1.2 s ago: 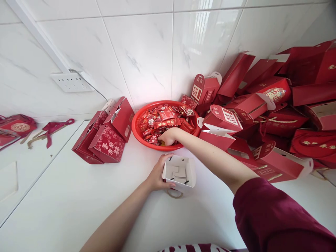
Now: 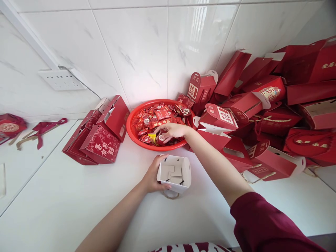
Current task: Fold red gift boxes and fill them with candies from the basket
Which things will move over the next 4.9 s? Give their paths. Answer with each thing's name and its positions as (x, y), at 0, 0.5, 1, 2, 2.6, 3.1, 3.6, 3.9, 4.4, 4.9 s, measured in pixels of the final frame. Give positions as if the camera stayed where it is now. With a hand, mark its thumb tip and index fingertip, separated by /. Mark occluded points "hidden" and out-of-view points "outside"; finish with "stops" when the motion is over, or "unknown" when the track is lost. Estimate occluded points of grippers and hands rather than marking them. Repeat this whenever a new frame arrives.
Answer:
dark red candy with round emblem: (161, 139) (168, 144) (170, 177) stops
small red candy packet: hidden hidden hidden hidden hidden (144, 126) (155, 138) (182, 180) stops
left hand: (170, 190)/(167, 156) (170, 184)/(164, 154) (175, 190)/(171, 158) (147, 127)/(144, 128) (155, 130)/(153, 129) (155, 115)/(155, 124) (161, 120)/(169, 127) (165, 131)/(167, 130) (151, 135)/(151, 133) (157, 126)/(156, 128)
right hand: (161, 140)/(154, 135) (159, 133)/(154, 134) (185, 191)/(179, 161) (187, 191)/(188, 170) (186, 194)/(185, 173) (185, 193)/(185, 172) (186, 194)/(183, 171) (185, 195)/(182, 172) (185, 195)/(182, 172) (185, 195)/(181, 163)

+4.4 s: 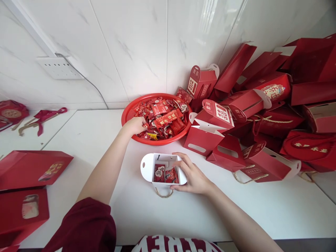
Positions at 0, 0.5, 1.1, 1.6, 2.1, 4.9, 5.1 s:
hexagonal red gift box with rope handle: (164, 170) (164, 170) (164, 170) (164, 167) (161, 172) hidden (85, 107)
small red wrapped candy: (146, 126) (139, 121) (161, 176) hidden hidden hidden hidden
left hand: (146, 129)/(146, 127) (149, 120)/(149, 122) (139, 154)/(139, 160) (155, 166)/(157, 156) (154, 170)/(158, 159) unknown
right hand: (172, 189)/(171, 167) (171, 189)/(171, 158) (173, 190)/(173, 156) (171, 184)/(187, 148) (172, 187)/(179, 157) (176, 159)/(175, 153) (176, 160)/(174, 153)

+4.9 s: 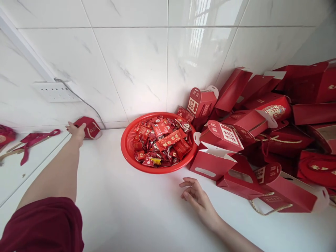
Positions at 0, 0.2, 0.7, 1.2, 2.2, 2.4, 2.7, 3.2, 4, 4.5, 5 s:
red gift box with slot handle: (212, 162) (212, 162) (210, 164) (186, 195) (176, 224) (177, 223) (168, 220) (169, 215) (164, 208) (165, 211) (168, 196)
right hand: (187, 190)/(184, 181) (186, 191)/(183, 181) (207, 170)/(202, 159) (202, 197)/(187, 196) (186, 218)/(180, 222) (185, 216)/(188, 227) (180, 211)/(172, 210) (176, 214)/(169, 210) (188, 202)/(170, 190) (196, 218)/(172, 200) (184, 200)/(174, 187)

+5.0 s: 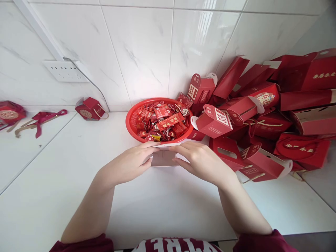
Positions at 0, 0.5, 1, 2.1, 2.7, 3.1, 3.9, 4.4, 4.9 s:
red gift box with slot handle: (164, 156) (166, 166) (163, 160) (168, 161) (167, 161) (163, 154) (157, 156) stops
large red candy packet with bride and groom picture: (180, 130) (180, 130) (180, 130) (180, 130) (174, 127) (172, 120) (153, 122) (152, 123) (154, 126)
left hand: (153, 157)/(168, 149) (164, 154)/(170, 157) (152, 153)/(163, 153) (157, 156)/(177, 153) (157, 157)/(175, 155) (153, 151)/(168, 150) (153, 134)/(152, 135) (150, 134)/(147, 142) (154, 137)/(153, 141)
right hand: (176, 158)/(169, 150) (177, 153)/(172, 155) (185, 126)/(179, 127) (170, 124)/(165, 116) (174, 133)/(171, 122) (174, 128)/(172, 111) (161, 128)/(168, 134) (159, 133)/(160, 133) (159, 139)/(161, 142)

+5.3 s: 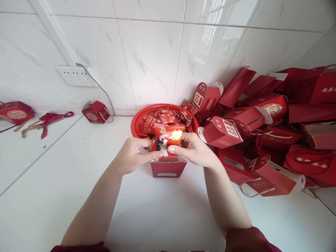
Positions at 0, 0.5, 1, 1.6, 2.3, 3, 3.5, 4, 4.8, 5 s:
red gift box with slot handle: (169, 167) (169, 167) (169, 167) (170, 168) (169, 177) (170, 177) (172, 177) (168, 172) stops
large red candy packet with bride and groom picture: (168, 140) (167, 148) (166, 145) (171, 151) hidden hidden hidden hidden hidden hidden
left hand: (165, 152)/(159, 158) (164, 150)/(163, 149) (164, 150)/(163, 148) (169, 161)/(171, 150) (172, 170)/(172, 158) (173, 171)/(173, 152) (171, 178)/(176, 160) (167, 177)/(171, 161) (168, 173)/(170, 159) (168, 173)/(170, 158)
right hand: (167, 148)/(167, 151) (166, 151)/(182, 157) (168, 153)/(167, 151) (176, 149)/(170, 148) (170, 163)/(172, 168) unknown

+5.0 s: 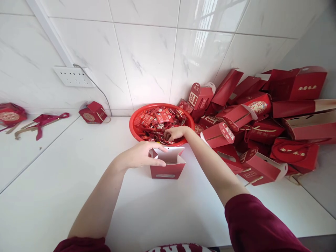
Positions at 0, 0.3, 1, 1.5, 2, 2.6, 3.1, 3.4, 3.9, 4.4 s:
red gift box with slot handle: (168, 164) (167, 163) (169, 155) (169, 155) (169, 155) (169, 155) (169, 155) (169, 155) (172, 152) (170, 158)
red candy packet with white and gold print: (169, 138) (168, 136) (159, 126) (168, 146) (164, 143) (170, 140) (171, 146) (168, 146) (168, 157) hidden
left hand: (167, 164)/(168, 153) (166, 164)/(168, 153) (159, 135)/(159, 133) (162, 140)/(154, 151) (164, 146)/(162, 153) (161, 139)/(159, 151) (148, 132)/(149, 135) (152, 134)/(152, 138) (160, 147)/(165, 144) (161, 151)/(165, 153)
right hand: (171, 142)/(166, 141) (167, 136)/(162, 134) (164, 132)/(161, 118) (166, 148)/(174, 153) (169, 141)/(176, 156) (172, 141)/(172, 144) (173, 146)/(172, 147) (174, 147)/(169, 148) (176, 145)/(173, 151) (171, 142)/(173, 147)

